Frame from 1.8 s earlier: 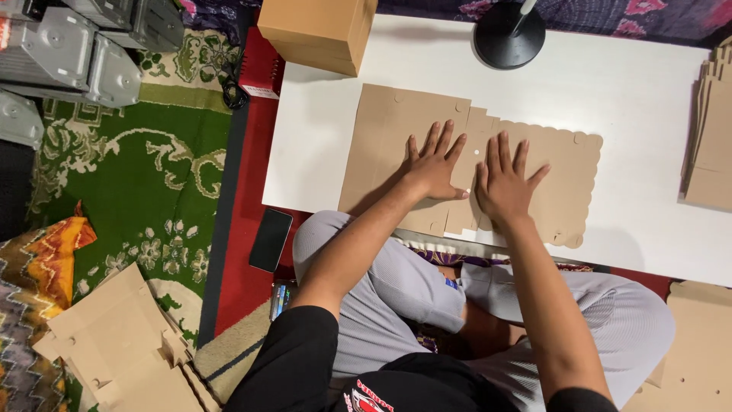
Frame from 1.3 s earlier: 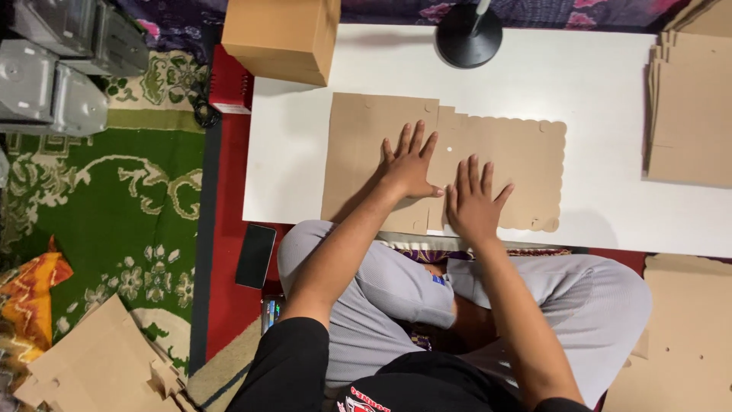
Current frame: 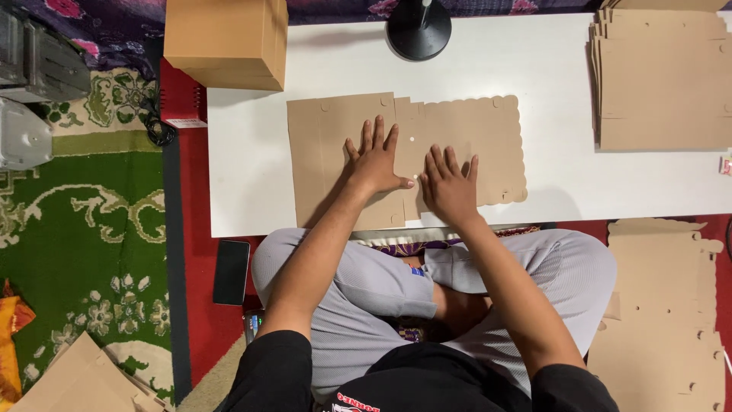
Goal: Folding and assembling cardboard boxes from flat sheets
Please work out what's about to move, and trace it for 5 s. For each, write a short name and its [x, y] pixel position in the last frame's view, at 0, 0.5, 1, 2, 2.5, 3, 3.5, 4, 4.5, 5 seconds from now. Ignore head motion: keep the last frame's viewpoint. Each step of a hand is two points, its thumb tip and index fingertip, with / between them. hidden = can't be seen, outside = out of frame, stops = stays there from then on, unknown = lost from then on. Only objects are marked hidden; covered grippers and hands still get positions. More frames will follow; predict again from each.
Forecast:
left hand: [414, 186]/[395, 128] [413, 188]/[395, 128] [413, 188]/[395, 129] [406, 183]/[399, 134] [423, 217]/[402, 182] [416, 182]/[401, 153] [419, 224]/[401, 175] [422, 227]/[399, 194] [425, 178]/[403, 140] [411, 256]/[404, 192]
right hand: [422, 176]/[427, 154] [422, 195]/[430, 171] [417, 136]/[422, 114] [415, 164]/[426, 131] [417, 160]/[425, 129] [417, 159]/[426, 129] [418, 154]/[429, 124] [416, 152]/[426, 123] [417, 154]/[426, 124] [417, 166]/[421, 136]

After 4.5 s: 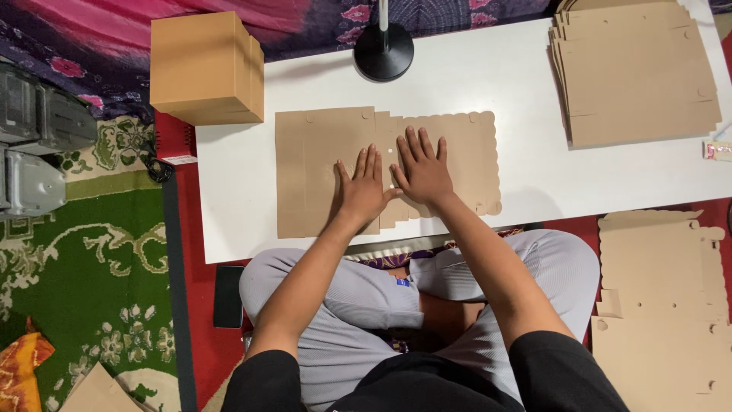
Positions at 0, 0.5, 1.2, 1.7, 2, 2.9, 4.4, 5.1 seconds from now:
scalloped brown cardboard box blank: [388, 171] [388, 183] [407, 199] [496, 335] [495, 388] [460, 285] [422, 166] [447, 163]
left hand: [401, 189]/[378, 155] [396, 266]/[383, 204] [375, 237]/[393, 223] [377, 369]/[390, 365] outside [433, 328]/[412, 270] [373, 195]/[364, 177] [396, 216]/[354, 180]
right hand: [391, 167]/[398, 138] [392, 178]/[395, 149] [463, 237]/[444, 214] [551, 383]/[537, 363] outside/[550, 403] [481, 346]/[460, 331] [414, 218]/[407, 194] [402, 219]/[396, 209]

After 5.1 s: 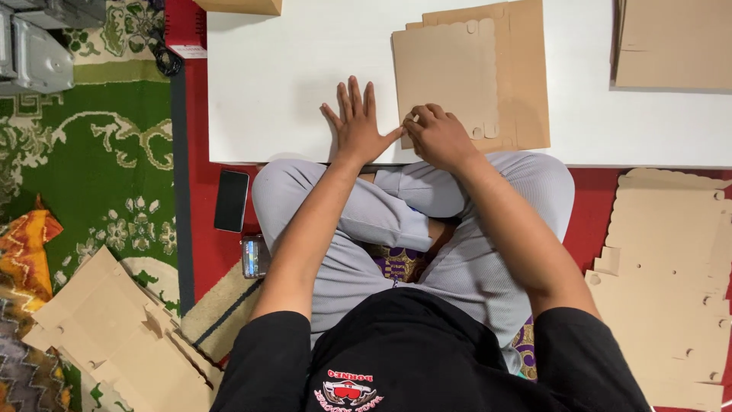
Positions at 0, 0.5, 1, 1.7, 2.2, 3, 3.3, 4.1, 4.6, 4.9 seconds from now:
left hand: [406, 130]/[368, 85] [407, 130]/[368, 80] [402, 122]/[370, 79] [392, 118]/[394, 93] stops
right hand: [412, 136]/[407, 125] [417, 129]/[401, 118] [416, 118]/[394, 108] [409, 109]/[393, 89] [412, 98]/[392, 81] [399, 87]/[390, 67] [416, 55]/[411, 28] [403, 91]/[389, 68] [417, 78]/[408, 53] [406, 102]/[392, 78]

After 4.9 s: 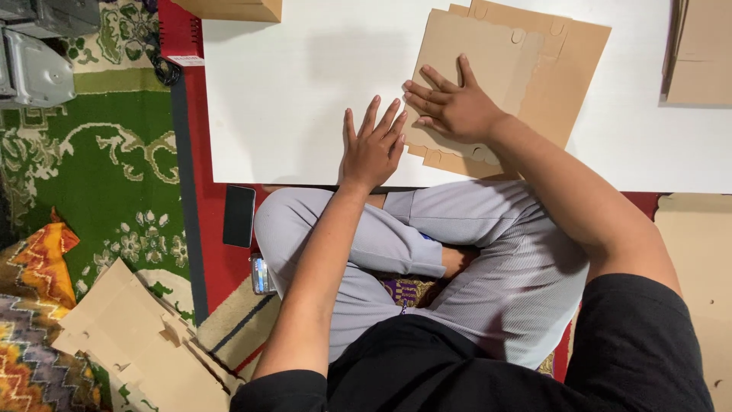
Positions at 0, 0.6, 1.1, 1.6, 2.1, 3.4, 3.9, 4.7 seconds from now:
left hand: [402, 137]/[407, 112] [402, 135]/[406, 111] [404, 136]/[405, 119] [408, 141]/[389, 100] [408, 138]/[390, 100] [407, 135]/[392, 100] [408, 137]/[392, 100] [404, 136]/[405, 104]
right hand: [420, 121]/[404, 94] [424, 83]/[413, 58] [405, 109]/[410, 105] [404, 129]/[411, 121] [403, 88]/[416, 89] [395, 109]/[414, 112] [405, 95]/[420, 96] [405, 39]/[426, 49]

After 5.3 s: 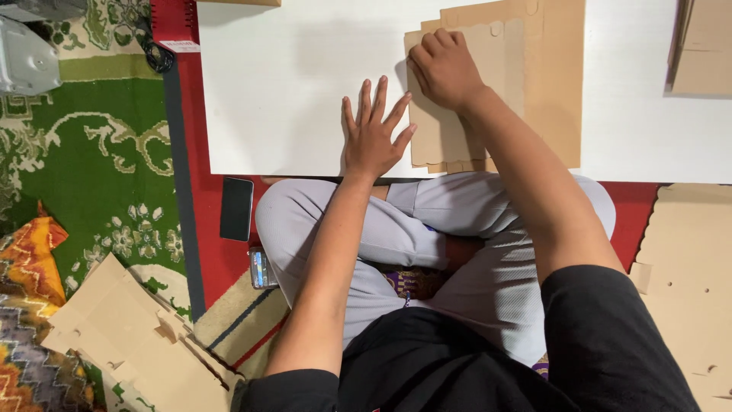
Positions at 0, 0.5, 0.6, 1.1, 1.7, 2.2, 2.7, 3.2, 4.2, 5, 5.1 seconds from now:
scalloped brown cardboard box blank: [498, 85] [497, 68] [492, 68] [490, 72] [471, 76] [449, 64] [440, 60] [441, 58] [437, 67] [433, 68] [429, 68]
left hand: [414, 127]/[410, 93] [398, 118]/[392, 83] [398, 118]/[394, 83] [400, 118]/[403, 87] [403, 119]/[401, 104] [410, 122]/[404, 104] [413, 129]/[404, 90] [417, 127]/[403, 88] [416, 132]/[413, 105] [410, 124]/[393, 99] [408, 121]/[385, 90]
right hand: [410, 61]/[418, 57] [404, 99]/[403, 70] [406, 110]/[401, 90] [417, 139]/[400, 116] [433, 154]/[400, 135] [447, 156]/[407, 143] [417, 133]/[422, 109] [455, 132]/[462, 102] [504, 74]/[518, 34] [468, 88]/[490, 47] [467, 93]/[490, 52]

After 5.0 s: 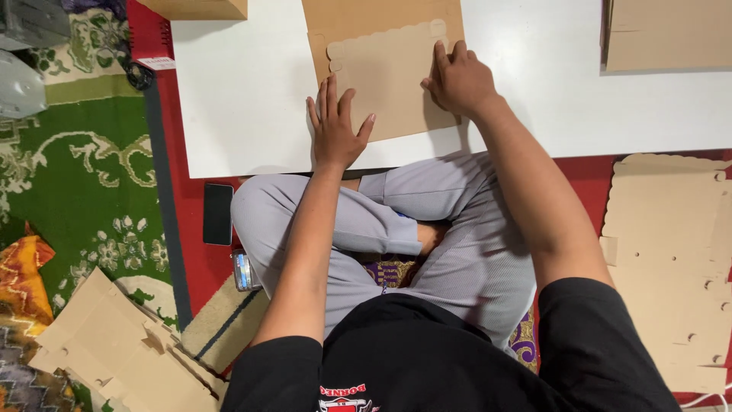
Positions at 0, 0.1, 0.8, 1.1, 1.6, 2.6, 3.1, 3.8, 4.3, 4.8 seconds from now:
scalloped brown cardboard box blank: [388, 64] [384, 65] [397, 82] [412, 95] [413, 79] stops
left hand: [371, 116]/[354, 95] [369, 114]/[346, 86] [377, 105]/[344, 71] [392, 116]/[372, 85] [376, 114]/[382, 93] [381, 159]/[374, 86] [377, 163]/[373, 87] [378, 169]/[374, 82] [378, 164]/[382, 78] [379, 164]/[387, 82]
right hand: [424, 81]/[439, 43] [423, 86]/[439, 48] [435, 116]/[462, 74] [446, 155]/[465, 105] [456, 125]/[453, 91] [447, 152]/[455, 71] [448, 151]/[444, 71] [442, 159]/[455, 69] [444, 157]/[449, 67] [448, 156]/[450, 64]

